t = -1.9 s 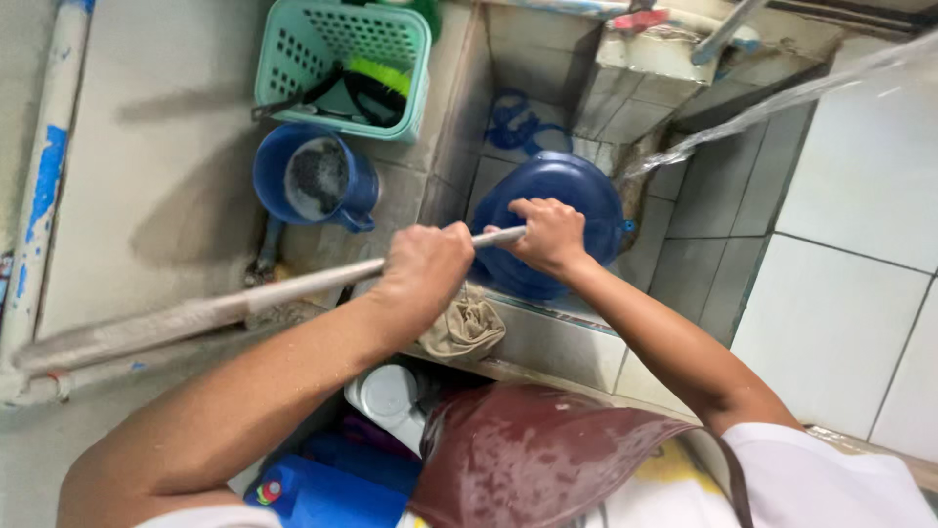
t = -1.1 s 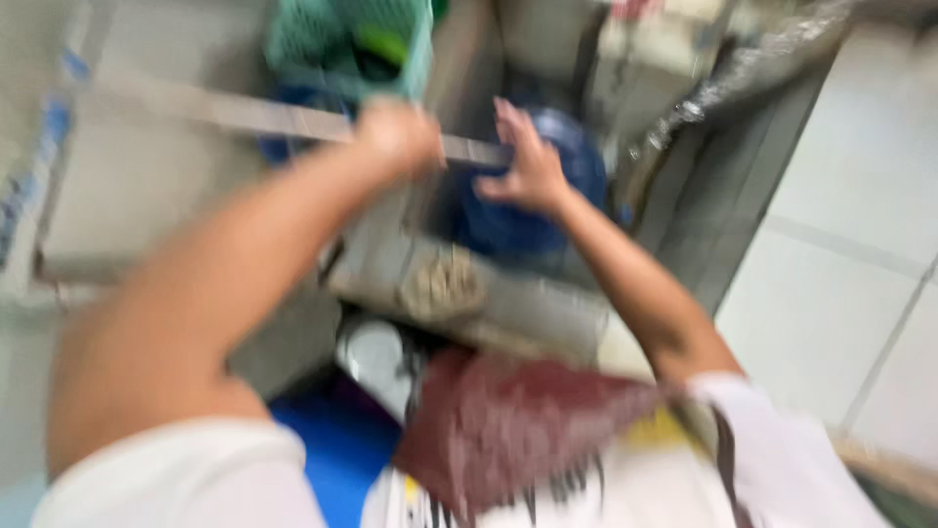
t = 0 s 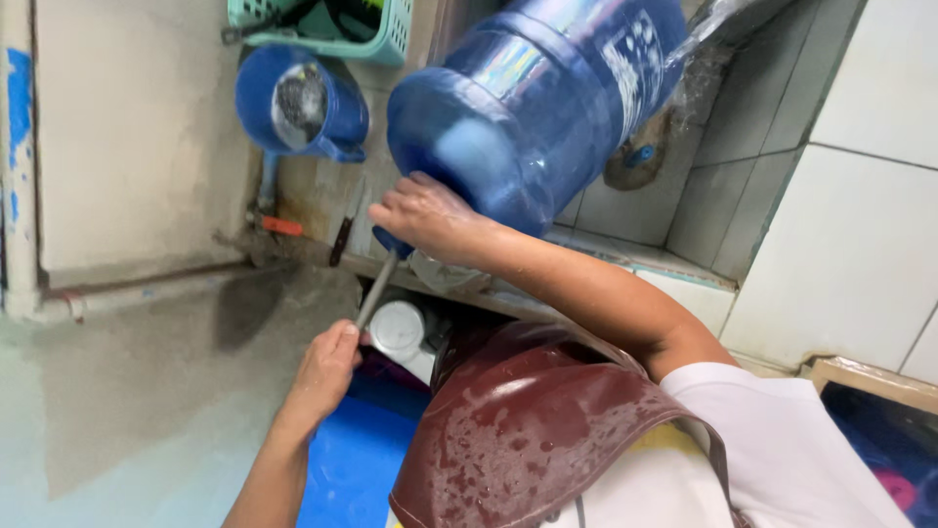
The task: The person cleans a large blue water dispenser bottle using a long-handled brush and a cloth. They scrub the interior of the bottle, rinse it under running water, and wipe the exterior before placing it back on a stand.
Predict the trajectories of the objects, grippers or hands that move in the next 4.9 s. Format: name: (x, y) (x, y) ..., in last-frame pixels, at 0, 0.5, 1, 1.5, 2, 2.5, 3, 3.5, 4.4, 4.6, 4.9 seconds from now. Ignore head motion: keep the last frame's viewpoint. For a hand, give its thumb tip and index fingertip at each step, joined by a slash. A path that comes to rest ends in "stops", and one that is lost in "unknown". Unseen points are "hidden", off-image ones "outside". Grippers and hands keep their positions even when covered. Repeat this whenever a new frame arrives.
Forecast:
large blue water bottle: (535, 100) (460, 167) (469, 192) (473, 195) (469, 178) (478, 181) (461, 179) (453, 180) (457, 175) (461, 175) (470, 178)
long-handled brush with white bristles: (366, 311) (379, 377) (381, 395) (388, 388) (410, 390) (391, 375) (404, 385) (414, 384) (428, 383) (410, 383) (377, 387)
left hand: (356, 323)/(365, 338) (393, 384)/(384, 403) (393, 398)/(386, 405) (395, 396)/(381, 403) (420, 399)/(413, 394) (395, 385)/(388, 379) (414, 394)/(402, 408) (428, 389)/(419, 403) (440, 385)/(433, 395) (422, 384)/(406, 392) (378, 410)/(362, 391)
right hand: (407, 230)/(388, 223) (377, 312)/(355, 305) (391, 369)/(386, 364) (397, 363)/(398, 358) (427, 360)/(415, 357) (426, 338)/(401, 333) (413, 342)/(399, 339) (417, 345)/(407, 345) (412, 355)/(409, 350) (411, 353)/(407, 350) (419, 332)/(395, 324)

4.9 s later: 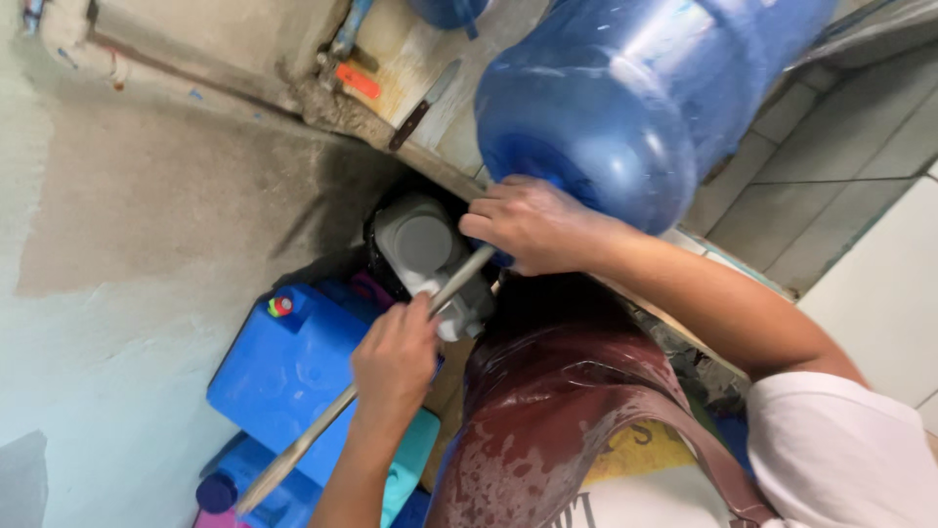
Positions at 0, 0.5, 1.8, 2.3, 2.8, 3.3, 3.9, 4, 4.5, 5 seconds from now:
large blue water bottle: (638, 91) (590, 95) (568, 123) (556, 121) (558, 117) (543, 108) (548, 117) (551, 122) (547, 118) (546, 92)
long-handled brush with white bristles: (440, 298) (423, 321) (412, 334) (394, 325) (403, 331) (420, 334) (420, 339) (400, 336) (413, 326) (433, 337)
left hand: (436, 321)/(424, 298) (410, 340)/(422, 346) (421, 335)/(408, 343) (400, 333)/(386, 342) (406, 339)/(391, 345) (430, 337)/(421, 344) (430, 346)/(419, 354) (410, 349)/(398, 356) (423, 334)/(407, 343) (445, 338)/(438, 338)
right hand: (505, 253)/(485, 237) (460, 246)/(445, 232) (427, 304)/(429, 299) (426, 311)/(435, 305) (433, 312)/(431, 307) (446, 301)/(431, 296) (433, 307)/(422, 294) (432, 311)/(427, 302) (430, 310)/(430, 302) (439, 326)/(433, 315)

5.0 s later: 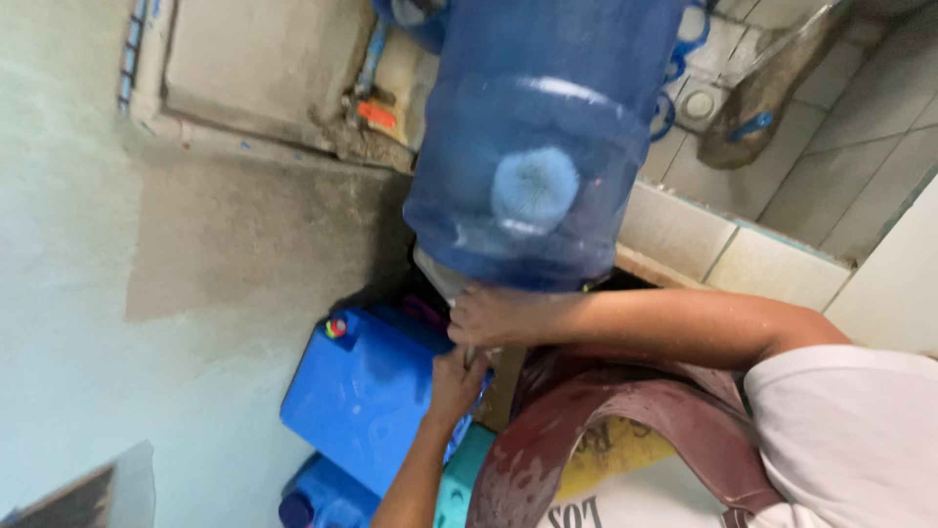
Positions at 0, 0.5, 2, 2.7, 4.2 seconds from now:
large blue water bottle: (545, 110) (520, 112) (548, 120) (656, 147) (677, 136)
long-handled brush with white bristles: (469, 353) (436, 336) (524, 353) (499, 420) (495, 414)
left hand: (480, 353)/(474, 355) (437, 345)/(429, 356) (539, 364)/(535, 379) (492, 449)/(475, 422) (496, 436)/(472, 450)
right hand: (472, 339)/(464, 328) (460, 309)/(456, 305) (518, 327)/(510, 325) (591, 307)/(558, 280) (576, 282)/(577, 266)

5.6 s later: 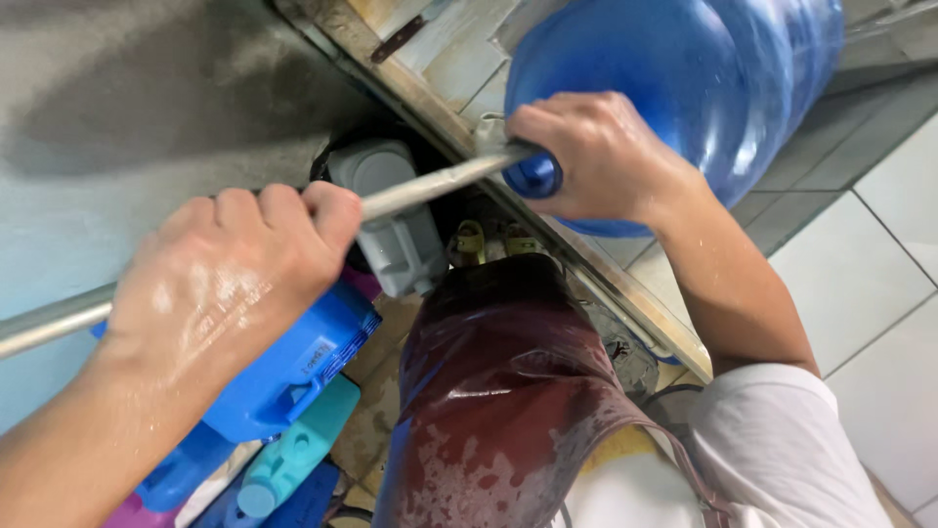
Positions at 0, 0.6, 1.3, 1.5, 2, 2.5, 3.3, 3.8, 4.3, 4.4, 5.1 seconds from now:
large blue water bottle: (677, 95) (637, 76) (657, 95) (629, 85) (612, 81) (590, 47) (594, 38) (727, 91) (668, 87) (656, 91) (709, 120)
long-handled brush with white bristles: (359, 210) (371, 277) (377, 280) (356, 258) (375, 276) (327, 221) (383, 252) (405, 247) (473, 332) (477, 327) (426, 265)
left hand: (312, 234)/(287, 226) (348, 310)/(327, 305) (372, 300)/(350, 299) (347, 272)/(324, 274) (366, 295)/(354, 293) (307, 230)/(293, 230) (379, 277)/(364, 294) (397, 270)/(365, 263) (472, 309)/(460, 351) (480, 314)/(461, 357) (444, 281)/(399, 292)
right hand: (526, 187)/(529, 149) (510, 224)/(498, 190) (447, 230)/(440, 216) (424, 236)/(416, 222) (409, 226)/(410, 220) (409, 201)/(404, 190) (466, 158)/(450, 127) (537, 142)/(574, 99) (528, 198)/(543, 180) (537, 192)/(549, 174) (548, 183)/(561, 155)

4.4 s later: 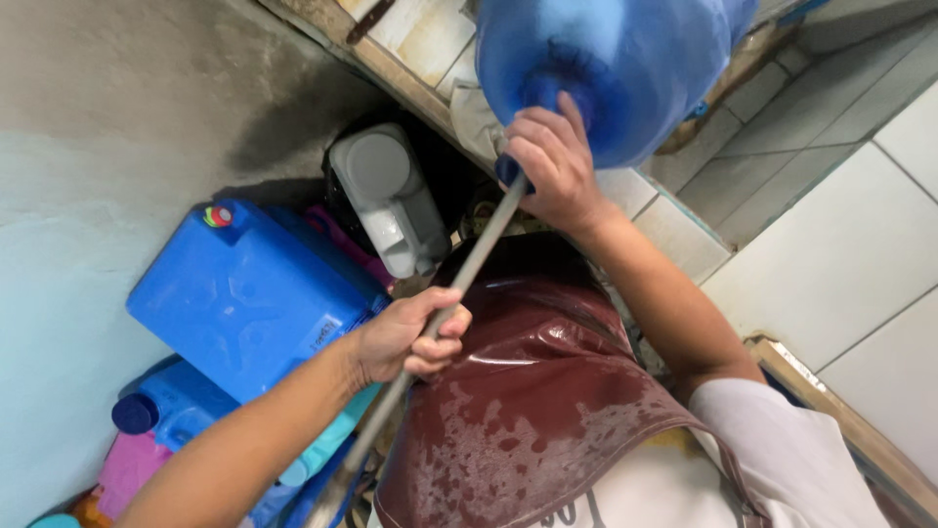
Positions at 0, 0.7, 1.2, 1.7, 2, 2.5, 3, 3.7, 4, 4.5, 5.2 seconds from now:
large blue water bottle: (613, 56) (664, 80) (644, 79) (643, 81) (638, 58) (653, 35) (659, 26) (636, 54) (639, 39) (646, 49) outside
long-handled brush with white bristles: (451, 301) (390, 233) (387, 234) (392, 237) (416, 261) (532, 239) (546, 241) (567, 228) (564, 191) (475, 146) (369, 268)
left hand: (454, 289)/(437, 330) (415, 255)/(373, 269) (400, 260)/(368, 270) (401, 265)/(371, 271) (422, 281)/(419, 266) (589, 178)/(578, 175) (625, 123)/(612, 120) (625, 162)/(613, 182) (615, 157)/(603, 179) (527, 196)/(507, 201) (524, 262)/(483, 258)
right hand: (508, 167)/(514, 146) (518, 158)/(524, 126) (523, 158)/(525, 130) (520, 168)/(515, 137) (523, 179)/(505, 154) outside outside outside outside outside (614, 139)/(608, 126)

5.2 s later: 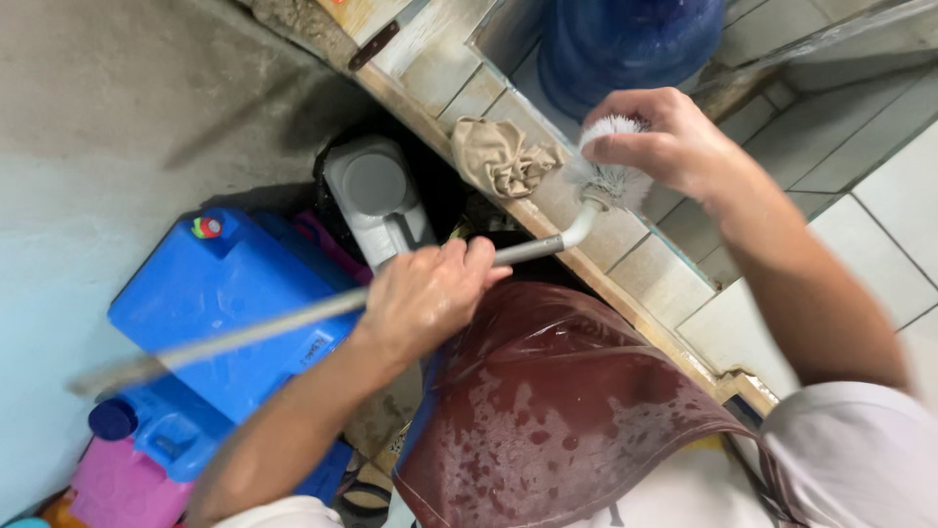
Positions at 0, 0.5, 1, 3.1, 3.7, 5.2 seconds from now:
large blue water bottle: (630, 44) (630, 44) (630, 44) outside (874, 64) (741, 19)
long-handled brush with white bristles: (374, 295) (405, 348) (349, 254) outside outside hidden
left hand: (510, 274)/(471, 268) (485, 295)/(470, 321) (516, 248)/(462, 237) outside (633, 34)/(621, 40) outside
right hand: (598, 156)/(592, 141) (699, 268)/(641, 133) (665, 110)/(628, 125) outside outside (871, 59)/(918, 43)

